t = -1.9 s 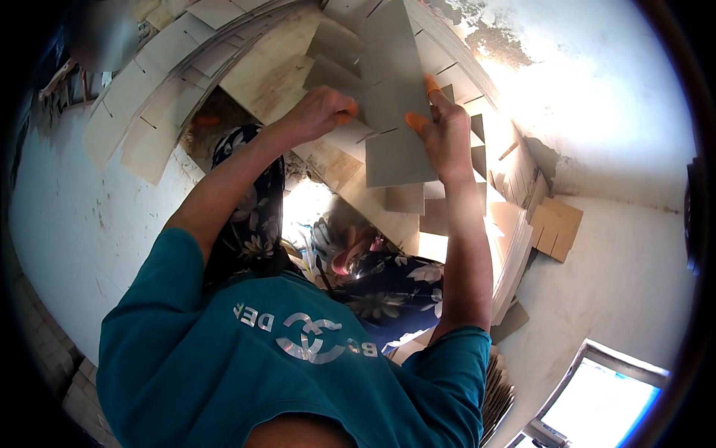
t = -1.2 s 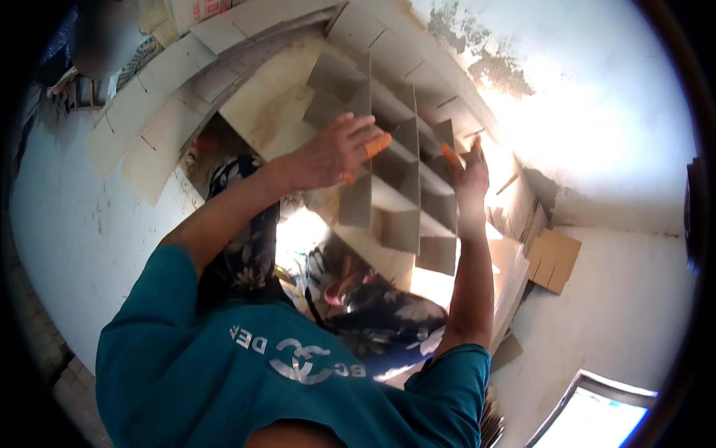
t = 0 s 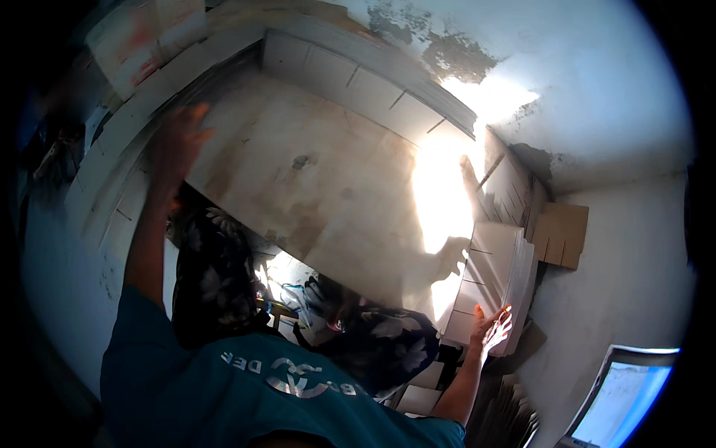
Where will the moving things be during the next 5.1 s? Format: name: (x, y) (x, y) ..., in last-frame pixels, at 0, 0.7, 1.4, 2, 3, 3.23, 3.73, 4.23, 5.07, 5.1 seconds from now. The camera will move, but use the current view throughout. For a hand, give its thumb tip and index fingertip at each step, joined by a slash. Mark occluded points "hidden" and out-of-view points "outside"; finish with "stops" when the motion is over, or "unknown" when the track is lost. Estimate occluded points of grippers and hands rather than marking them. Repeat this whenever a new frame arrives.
short slotted cardboard strip: (483, 280) (541, 275) (490, 176) (487, 166) (466, 146) (453, 142) (480, 137) (477, 142) (465, 160) (464, 159)
long slotted cardboard strip: (364, 92) (361, 89) (352, 88) (349, 88) (346, 148) (343, 154) (367, 189) (376, 194) (369, 207) (369, 207)
long slotted cardboard strip: hidden hidden hidden hidden (375, 100) (375, 100) (361, 87) (360, 93) (396, 172) (397, 171)
left hand: (208, 133)/(203, 105) (399, 96)/(413, 89) (399, 98)/(404, 95) (394, 109)/(400, 105) (419, 194)/(422, 190) (412, 190)/(417, 188) (408, 123)/(418, 105) (408, 110)/(417, 109) (417, 111)/(424, 93) (412, 106)/(421, 89)
right hand: (482, 311)/(510, 306) (523, 307)/(528, 308) (476, 217)/(494, 203) (469, 208)/(486, 194) (460, 189)/(476, 175) (458, 189)/(471, 177) (456, 199)/(469, 183) (457, 200)/(480, 180) (450, 211)/(478, 190) (449, 211)/(476, 190)

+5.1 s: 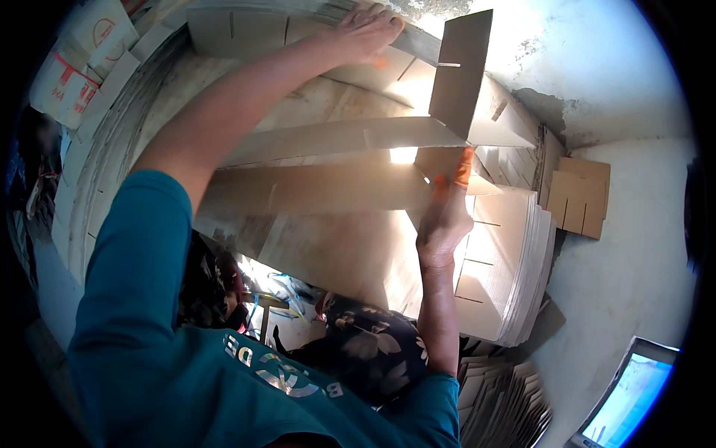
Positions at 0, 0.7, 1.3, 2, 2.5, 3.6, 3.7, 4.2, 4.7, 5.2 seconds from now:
short slotted cardboard strip: (452, 112) (450, 116) (449, 117) (452, 119) (463, 156) (437, 249) stops
long slotted cardboard strip: (327, 188) (328, 203) (327, 207) (330, 212) (330, 231) (323, 237) (323, 237) (316, 211) stops
long slotted cardboard strip: (352, 137) (350, 150) (352, 153) (353, 159) (357, 180) (326, 155) (327, 153) (327, 153) (308, 149) (304, 150)
long slotted cardboard strip: (296, 34) (297, 42) (297, 45) (301, 48) (326, 83) (310, 99) stops
short slotted cardboard strip: (492, 260) (492, 260) (492, 260) (492, 260) (492, 260) (492, 260) (494, 272) (547, 271) (426, 209) (423, 207)
left hand: (379, 54)/(387, 31) (374, 53)/(377, 47) (383, 54)/(384, 47) (380, 60)/(393, 52) (405, 94)/(414, 92) (292, 148)/(301, 129) (302, 159)/(313, 131) (295, 210)/(297, 195) (296, 210)/(305, 204) (306, 213)/(308, 206)
right hand: (437, 182)/(471, 153) (425, 190)/(469, 158) (429, 190)/(461, 161) (440, 196)/(461, 167) (439, 227)/(484, 195) (479, 298)/(513, 290) (487, 302)/(516, 296) (527, 300)/(576, 280) (446, 251)/(469, 205) (443, 250)/(475, 201)

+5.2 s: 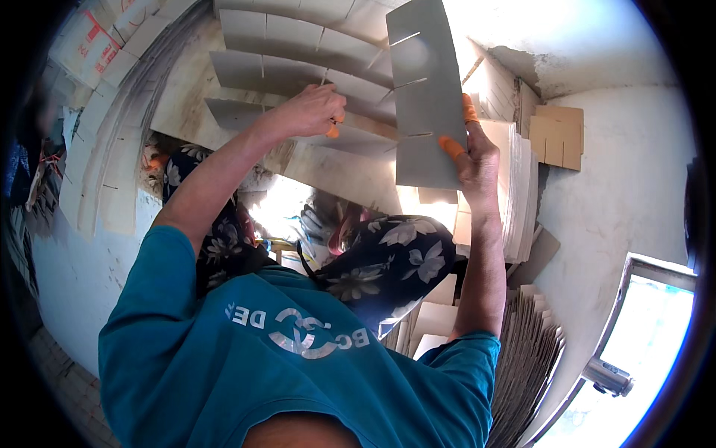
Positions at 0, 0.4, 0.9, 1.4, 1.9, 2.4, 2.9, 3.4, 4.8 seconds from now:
short slotted cardboard strip: (427, 96) (421, 101) (406, 98) (394, 106) (400, 116) (403, 121) (400, 126) (395, 129) (398, 109)
left hand: (326, 131)/(327, 126) (331, 135)/(329, 129) (336, 137)/(337, 129) (333, 134)/(333, 125) (338, 128)/(331, 120) (355, 143)/(356, 137) (356, 142)/(355, 138) (327, 137)/(330, 126) (345, 130)/(349, 128)
right hand: (445, 141)/(463, 100) (449, 139)/(455, 102) (424, 119)/(423, 91) (407, 152)/(405, 110) (419, 157)/(416, 113) (415, 160)/(426, 110) (416, 173)/(420, 118) (423, 159)/(441, 138) (394, 165)/(402, 154)

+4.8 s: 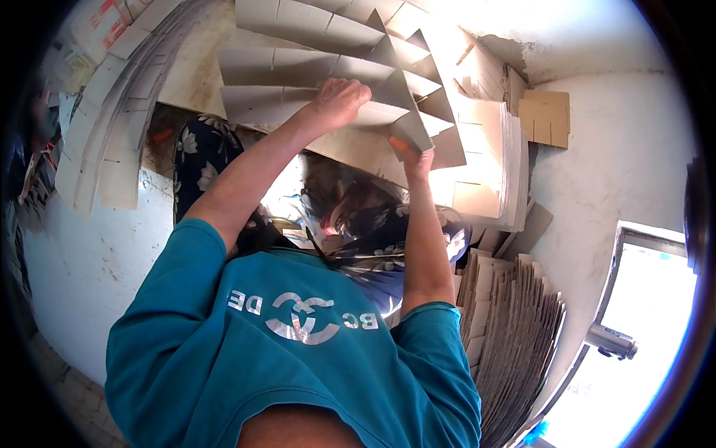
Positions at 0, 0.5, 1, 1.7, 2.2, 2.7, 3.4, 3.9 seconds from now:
long slotted cardboard strip: (333, 68) (333, 68) (329, 71) (316, 65) (316, 65) (316, 65) (316, 65) (313, 57)
short slotted cardboard strip: (479, 157) (479, 157) (479, 157) (479, 157) (479, 157) (522, 152) (383, 50) (376, 48)
left hand: (352, 102)/(356, 100) (397, 133)/(418, 92) (317, 66)/(323, 55) (428, 165)/(443, 154) (339, 116)/(343, 89) (302, 101)/(317, 70) (309, 97)/(307, 90) (309, 96)/(305, 91)
right hand: (395, 138)/(402, 128) (429, 167)/(418, 165) (512, 188)/(460, 115) (458, 199)/(399, 124) (482, 183)/(508, 188) (517, 187)/(523, 190) (420, 90)/(426, 60) (407, 88)/(414, 58)

